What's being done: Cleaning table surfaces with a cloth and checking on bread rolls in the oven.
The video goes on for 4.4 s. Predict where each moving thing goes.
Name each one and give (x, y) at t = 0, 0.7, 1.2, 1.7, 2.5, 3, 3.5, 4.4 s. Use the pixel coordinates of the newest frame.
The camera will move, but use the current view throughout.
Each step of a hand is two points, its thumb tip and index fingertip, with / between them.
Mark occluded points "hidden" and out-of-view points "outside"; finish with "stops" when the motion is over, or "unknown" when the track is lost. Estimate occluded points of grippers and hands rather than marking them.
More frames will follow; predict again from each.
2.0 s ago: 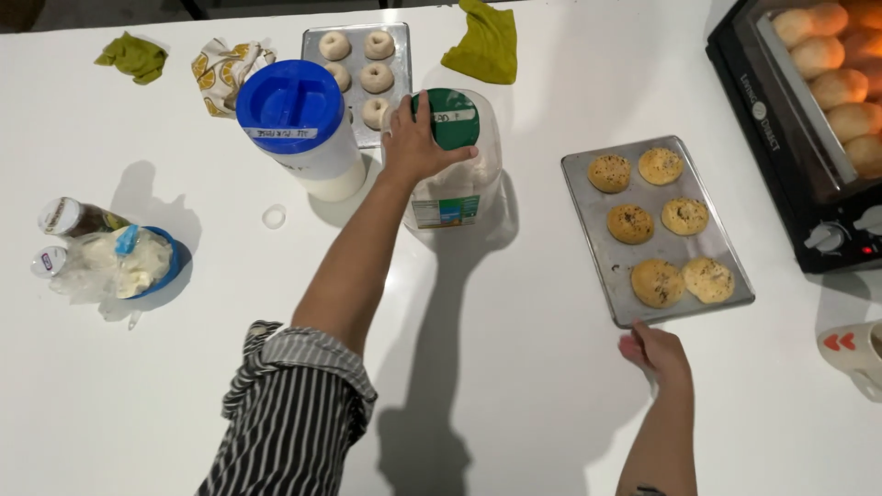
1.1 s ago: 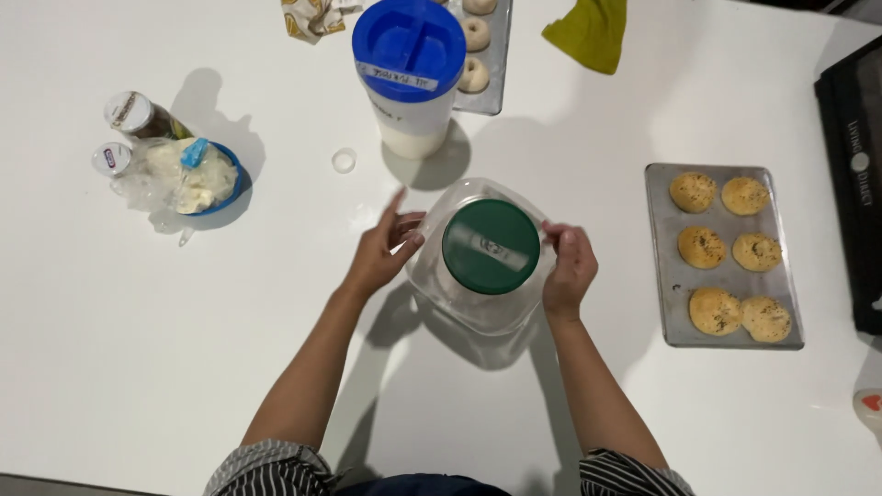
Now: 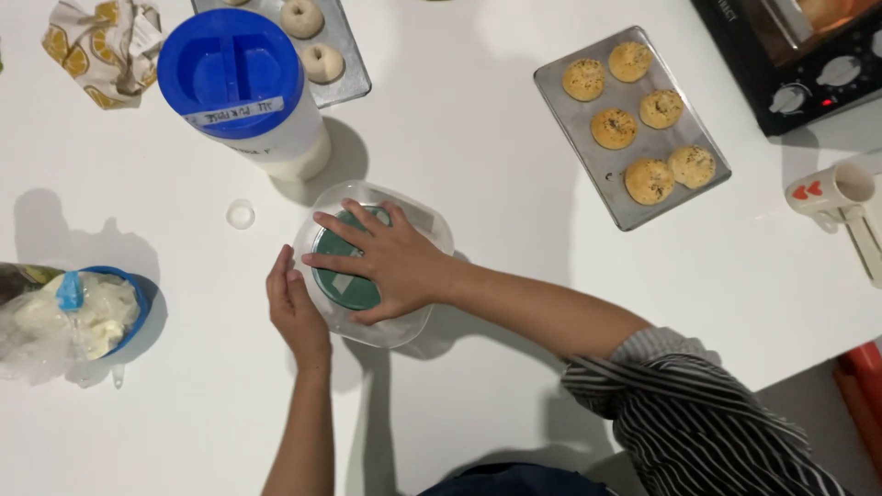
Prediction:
clear jar with green lid: (369, 265) (387, 282) (372, 263) (395, 308) (404, 326) stops
flour container with blue lid: (248, 94) (248, 94) (248, 94) (248, 94) (248, 94) (251, 83) (256, 228) (271, 447)
green cloth: hidden hidden (440, 55) (487, 330) (522, 288) (532, 268) (525, 305) (525, 425)
left hand: (291, 275)/(285, 249) (393, 251)/(388, 231) (379, 199)/(369, 170) (337, 243)/(352, 222) (329, 283)/(346, 253) (302, 134)/(253, 79) (292, 289)/(265, 252) (198, 398)/(227, 418)
right hand: (356, 323)/(308, 265) (439, 62)/(446, 64) (461, 135)/(463, 127) (515, 286)/(507, 278) (542, 253)/(546, 249) (497, 302)/(511, 261) (520, 320)/(509, 291) outside

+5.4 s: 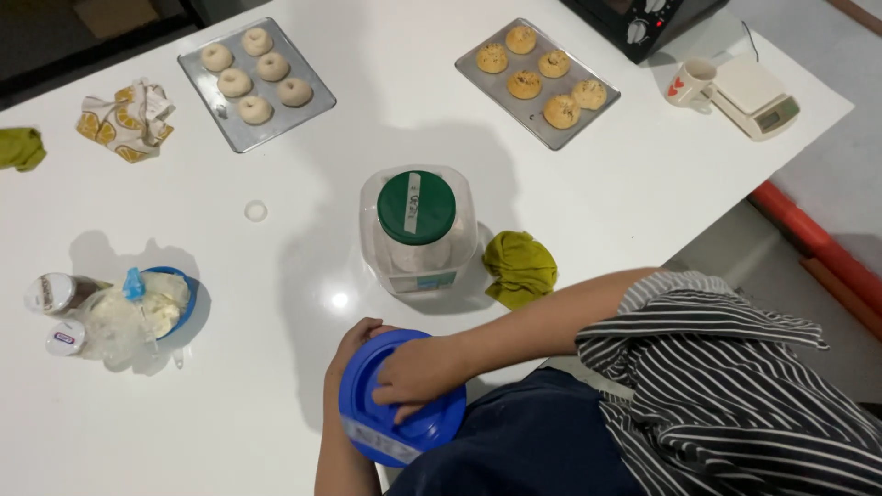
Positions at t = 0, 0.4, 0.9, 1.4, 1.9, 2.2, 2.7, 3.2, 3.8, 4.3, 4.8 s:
flour container with blue lid: (402, 395) (408, 396) (449, 391) (437, 382) (431, 363) (442, 352) (438, 372) (451, 357) (465, 359) (463, 365) (470, 362)
green cloth: (520, 267) (520, 267) (520, 267) (520, 265) (487, 314) (445, 338) (448, 379) (469, 319) (480, 331) (458, 383) (461, 392)
left hand: (381, 321)/(398, 334) (376, 324)/(386, 335) (406, 337)/(410, 329) (346, 370)/(370, 368) (368, 343)/(367, 344) (358, 342)/(372, 327) (423, 314)/(420, 304) (439, 308)/(436, 296) stops
right hand: (403, 426)/(391, 402) (397, 407)/(382, 385) (439, 393)/(439, 385) (514, 268)/(511, 238) (472, 314)/(453, 292) (410, 363)/(383, 334) (433, 398)/(452, 389) (478, 332)/(480, 320) (490, 351)/(490, 340) (438, 409)/(454, 391) (440, 406)/(456, 386)

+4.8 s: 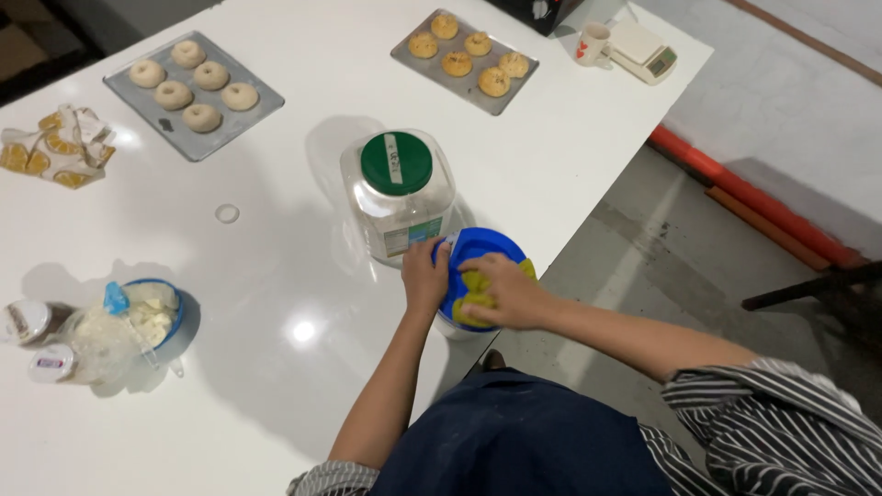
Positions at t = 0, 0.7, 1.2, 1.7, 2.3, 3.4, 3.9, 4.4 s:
clear jar with green lid: (398, 190) (398, 196) (541, 267) (737, 364) outside outside outside hidden
flour container with blue lid: (481, 281) (507, 305) (682, 379) outside outside outside outside hidden
green cloth: (485, 293) (554, 302) (761, 405) outside outside outside outside outside
left hand: (446, 246)/(441, 239) (421, 189)/(377, 129) unknown
right hand: (469, 314)/(476, 299) (499, 318)/(498, 298) (669, 397)/(676, 374) outside outside outside unknown

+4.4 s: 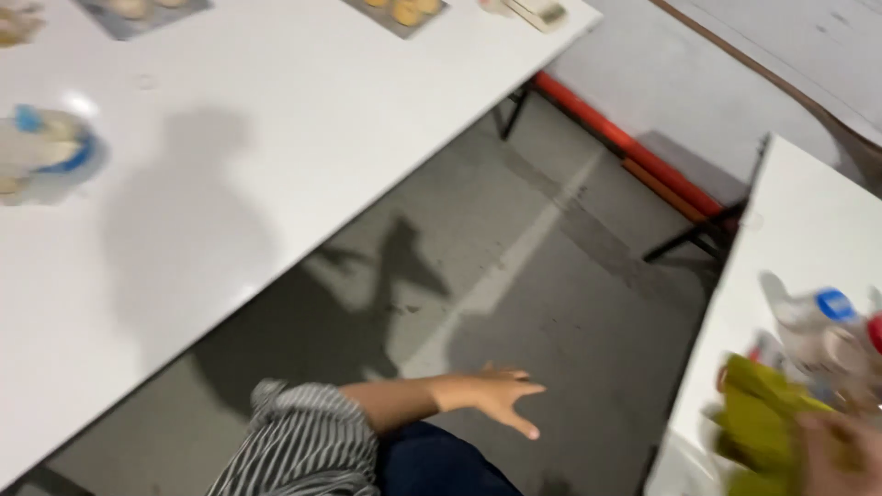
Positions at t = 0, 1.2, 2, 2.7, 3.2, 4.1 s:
green cloth: (765, 427) (346, 98) (110, 65) (197, 184) (324, 36) (434, 69)
small translucent bottle cap: (146, 81) (146, 81) (169, 148) (114, 169) hidden hidden
left hand: (529, 441)/(542, 393) (205, 132)/(182, 114) (176, 151)/(179, 145) (99, 153)/(91, 163) (150, 146)/(139, 135) (152, 143)/(138, 141)
right hand: (813, 427)/(824, 427) (343, 110)/(343, 91) (79, 73)/(75, 60) (195, 172)/(168, 160) (322, 46)/(325, 33) (426, 80)/(436, 68)

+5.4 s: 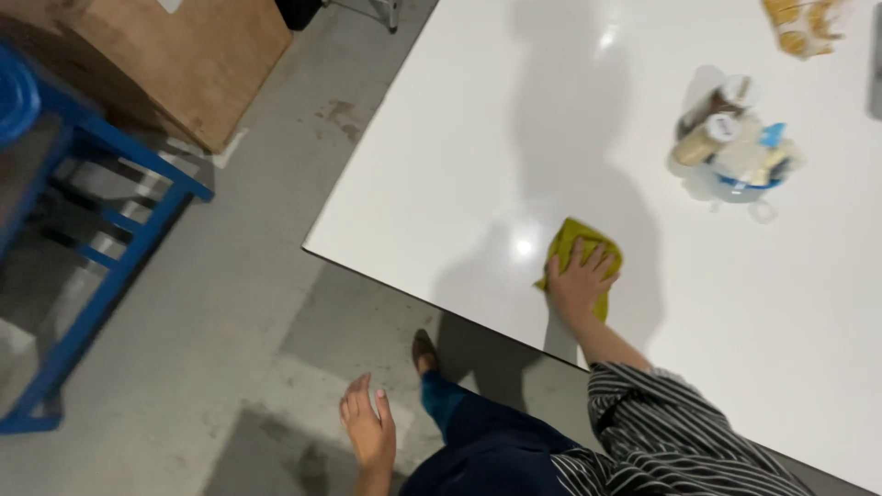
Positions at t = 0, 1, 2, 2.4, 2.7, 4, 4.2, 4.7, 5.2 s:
green cloth: (582, 262) (366, 209) (470, 63) (465, 53) (519, 36) outside outside outside outside
left hand: (380, 391)/(367, 375) (208, 176)/(210, 170) (360, 64)/(365, 66) outside outside outside outside outside outside
right hand: (549, 260)/(573, 238) (361, 219)/(385, 199) (460, 72)/(491, 71) (463, 70)/(492, 73) (529, 54)/(545, 72) outside outside outside outside

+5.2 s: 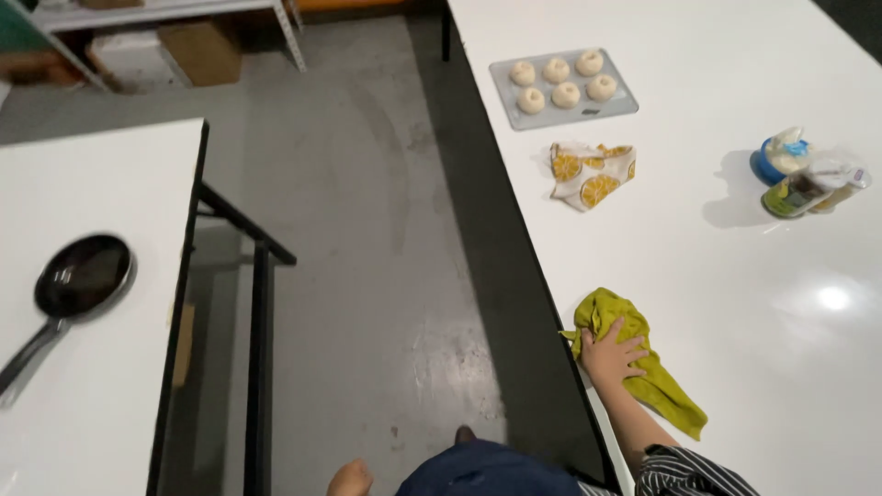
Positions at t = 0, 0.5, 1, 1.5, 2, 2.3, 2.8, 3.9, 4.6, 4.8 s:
green cloth: (641, 362) (619, 293) (609, 261) hidden hidden hidden hidden hidden hidden hidden
small green cloth: (595, 317) (601, 255) (598, 253) hidden hidden hidden hidden hidden hidden hidden
white citrus-print cloth: (591, 175) (591, 175) (591, 166) (617, 194) (553, 99) (517, 45) (505, 48) outside outside outside
metal tray of baked bagels: outside outside outside outside outside (599, 37) (616, 38) (655, 19) stops
left hand: (377, 466)/(373, 459) (343, 272)/(343, 273) (406, 133)/(409, 133) (477, 56)/(478, 56) (526, 12)/(522, 5) (537, 7)/outside (555, 16)/(558, 7) outside outside outside
right hand: (583, 328)/(623, 315) (584, 286)/(631, 284) (569, 176)/(603, 175) (602, 196)/(617, 202) unknown

